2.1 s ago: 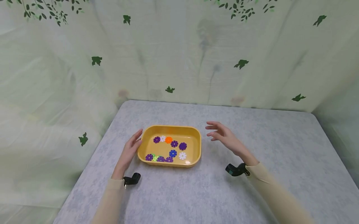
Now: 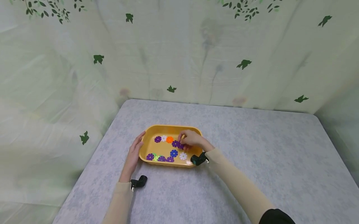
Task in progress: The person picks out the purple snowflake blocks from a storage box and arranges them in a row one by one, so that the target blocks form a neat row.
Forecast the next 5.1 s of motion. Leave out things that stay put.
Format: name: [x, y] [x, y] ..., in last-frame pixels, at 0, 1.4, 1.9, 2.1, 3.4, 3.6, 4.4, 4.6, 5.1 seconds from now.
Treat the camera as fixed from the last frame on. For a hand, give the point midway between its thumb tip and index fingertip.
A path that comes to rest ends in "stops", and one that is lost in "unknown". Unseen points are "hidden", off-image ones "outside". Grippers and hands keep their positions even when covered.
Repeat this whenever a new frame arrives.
purple snowflake block: [181, 146] [215, 145] stops
purple snowflake block: hidden [184, 146] [184, 146] [184, 146] [184, 146] [183, 145] [182, 145] [182, 143] [202, 135]
right hand: [174, 142] [211, 142] [208, 136] [198, 132] [175, 141] [176, 141] [176, 143] [176, 139] [197, 131]

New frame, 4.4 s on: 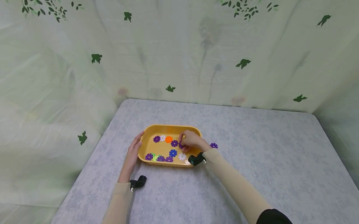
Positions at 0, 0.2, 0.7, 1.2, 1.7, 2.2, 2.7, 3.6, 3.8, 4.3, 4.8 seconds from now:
purple snowflake block: [181, 145] [181, 143] [201, 134] [222, 143] [224, 147] stops
purple snowflake block: [174, 143] [174, 143] [174, 143] [174, 143] [174, 143] [174, 143] [174, 143] [175, 143] [175, 144] [177, 143] [186, 136]
right hand: [175, 143] [175, 139] [196, 131] [218, 140] [220, 144] [216, 136] [177, 133] [168, 141] [168, 143] [170, 140] [181, 133]

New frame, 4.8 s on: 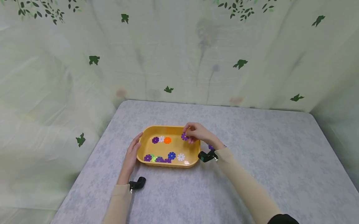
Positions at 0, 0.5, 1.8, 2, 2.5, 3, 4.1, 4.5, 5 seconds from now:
purple snowflake block: [185, 136] [219, 138] [235, 149] stops
purple snowflake block: [167, 161] [167, 161] [167, 161] [167, 161] [167, 161] [167, 161] [169, 161] [173, 154] [189, 141]
right hand: [179, 134] [213, 135] [205, 135] [190, 135] [164, 148] [159, 156] [164, 160] [168, 152] [183, 139]

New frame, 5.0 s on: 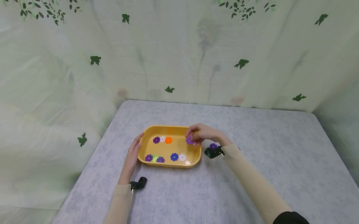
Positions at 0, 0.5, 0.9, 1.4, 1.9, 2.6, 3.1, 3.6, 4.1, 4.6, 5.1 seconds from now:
purple snowflake block: [190, 141] [224, 140] [244, 149] [249, 151] stops
purple snowflake block: [160, 160] [160, 160] [160, 160] [160, 160] [160, 160] [160, 160] [160, 160] [160, 160] [163, 160] [176, 144] [192, 137]
right hand: [184, 139] [218, 137] [237, 145] [242, 148] [227, 138] [176, 138] [157, 152] [154, 161] [158, 160] [169, 143] [186, 134]

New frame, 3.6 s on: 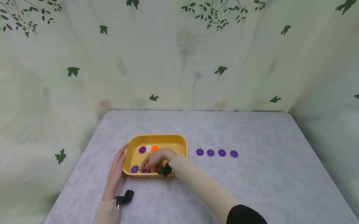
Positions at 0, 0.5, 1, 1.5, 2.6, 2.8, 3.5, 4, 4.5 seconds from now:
purple snowflake block: [146, 171] [148, 169] [161, 152] [177, 144] [239, 149] [244, 152] [246, 156] stops
right hand: [139, 170] [143, 170] [154, 151] [171, 141] [232, 146] [237, 148] [238, 150] [211, 137] [165, 142]

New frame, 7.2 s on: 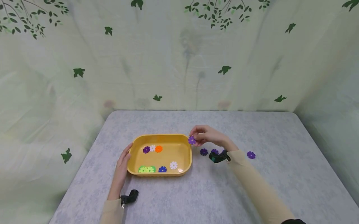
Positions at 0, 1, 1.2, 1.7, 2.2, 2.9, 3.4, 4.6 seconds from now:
purple snowflake block: [192, 141] [260, 152] [263, 154] stops
purple snowflake block: [146, 149] [146, 149] [146, 149] [146, 149] [146, 149] [146, 149] [146, 149] [153, 156]
right hand: [186, 137] [255, 148] [257, 150] [254, 146] [214, 131] [159, 139] [142, 146] [149, 153]

